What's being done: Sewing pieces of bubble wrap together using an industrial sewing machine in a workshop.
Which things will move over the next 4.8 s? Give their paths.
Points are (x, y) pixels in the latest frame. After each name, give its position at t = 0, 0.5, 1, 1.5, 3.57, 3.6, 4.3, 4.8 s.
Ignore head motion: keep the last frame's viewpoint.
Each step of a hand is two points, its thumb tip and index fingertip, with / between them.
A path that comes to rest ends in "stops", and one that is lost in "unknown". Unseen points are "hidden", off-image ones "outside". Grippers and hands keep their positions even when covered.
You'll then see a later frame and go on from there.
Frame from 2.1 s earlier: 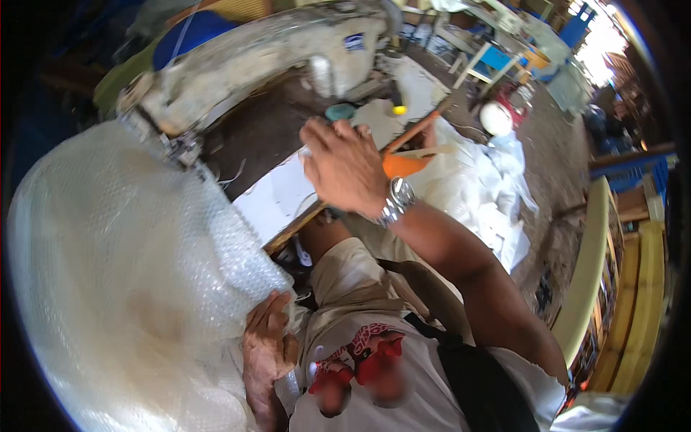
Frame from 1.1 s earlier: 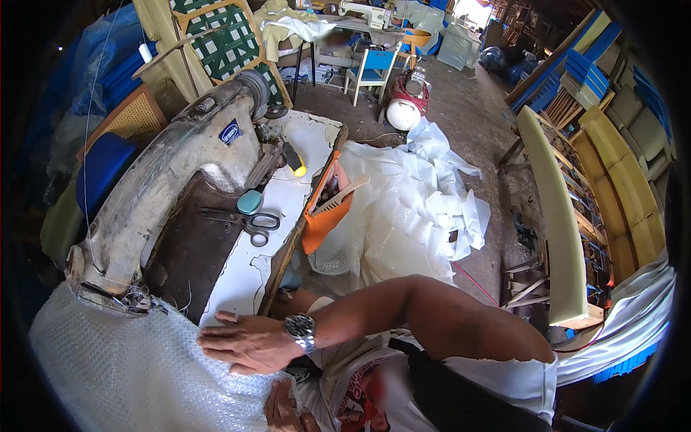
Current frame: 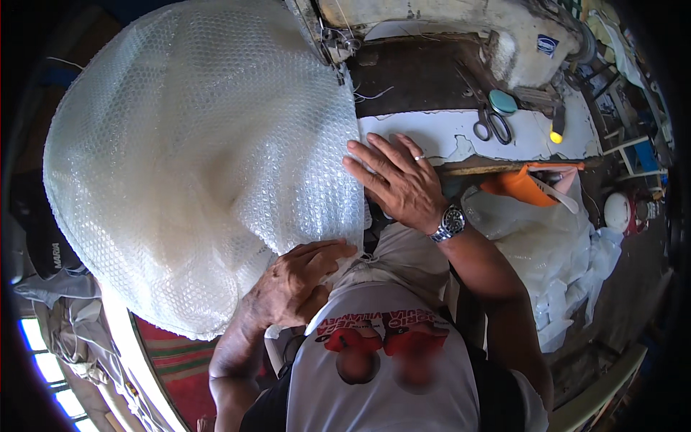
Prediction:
large clear bubble wrap sheet: (205, 173) (196, 165) (199, 162) (203, 153) (196, 149) (190, 147) (191, 143) (178, 132)
left hand: (323, 283)/(347, 253) (321, 52)/(324, 41) (336, 66)/(342, 54) (327, 58)/(332, 52) (164, 117)/(180, 106) (168, 106)/(183, 94) (277, 233)/(262, 199) (246, 139)/(244, 110)
right hand: (372, 184)/(348, 160) (362, 189)/(347, 172) (373, 185)/(352, 178) (366, 171)/(352, 162) (317, 172)/(315, 167) (315, 175)/(313, 171) (273, 306)/(257, 275) (291, 196)/(285, 155)

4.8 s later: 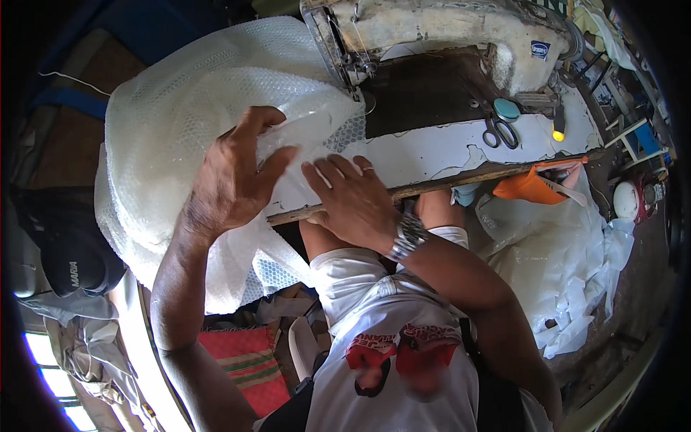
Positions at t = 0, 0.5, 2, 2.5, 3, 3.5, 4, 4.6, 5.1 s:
large clear bubble wrap sheet: (211, 151) (235, 153) (247, 164) (241, 170) (242, 167) (238, 173) (244, 183) (246, 186) (234, 179)
left hand: (278, 157)/(276, 130) (341, 238)/(322, 201) (367, 235)/(367, 219) (364, 210)/(356, 169) (365, 143)/(363, 121) (375, 214)/(371, 177) (380, 213)/(377, 179) (379, 210)/(376, 179) (332, 162)/(330, 155)
right hand: (319, 212)/(313, 173) (371, 235)/(361, 222) (403, 166)/(377, 152) (399, 200)/(380, 176) (394, 202)/(377, 177) (405, 155)/(383, 139) (390, 144)/(374, 127) (406, 166)/(379, 148) (404, 199)/(379, 173)

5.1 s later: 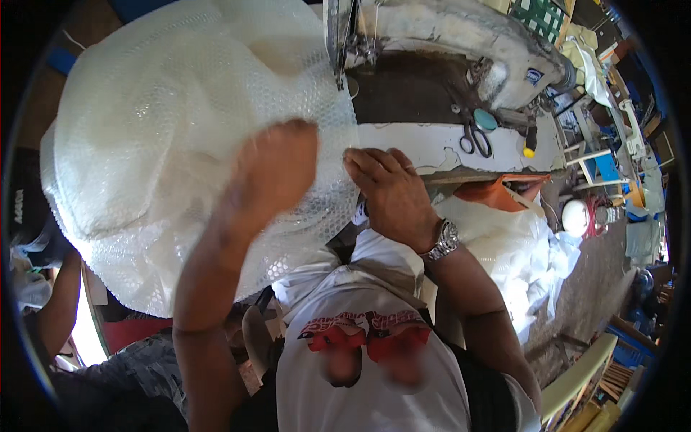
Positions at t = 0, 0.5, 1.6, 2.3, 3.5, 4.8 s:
large clear bubble wrap sheet: (194, 151) (195, 131) (199, 130) (187, 113) (196, 106) (192, 128)
left hand: (304, 144)/(303, 136) (328, 76)/(330, 65) (314, 49)/(324, 41) (313, 33)/(313, 28) (322, 150)/(336, 123) (341, 130)/(332, 100)
right hand: (374, 192)/(352, 162) (366, 199)/(349, 169) (346, 176)/(349, 138) (345, 138)/(346, 107) (367, 123)/(343, 111) (564, 45)/(570, 33)

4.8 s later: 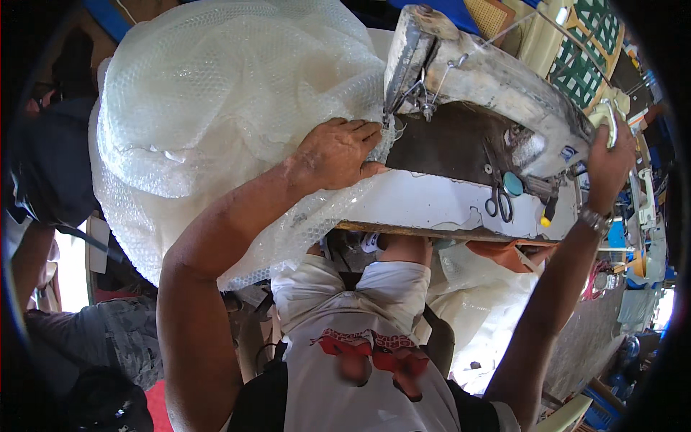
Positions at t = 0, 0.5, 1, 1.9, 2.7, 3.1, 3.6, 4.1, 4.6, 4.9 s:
large clear bubble wrap sheet: (232, 130) (231, 130) (227, 138) (175, 184) (178, 93) (170, 77) (203, 140) (205, 171) (225, 208) (257, 221)
left hand: (378, 167)/(375, 135) (382, 168)/(376, 134) (347, 201)/(343, 149) unknown
right hand: (601, 124)/(610, 112) (603, 157)/(605, 156) (592, 162)/(592, 158) (267, 289)/(256, 241) (246, 116)/(252, 82) (226, 153)/(231, 130) (341, 290)/(342, 273) (273, 281)/(268, 272) (350, 279)/(356, 268) (382, 231)/(348, 220)

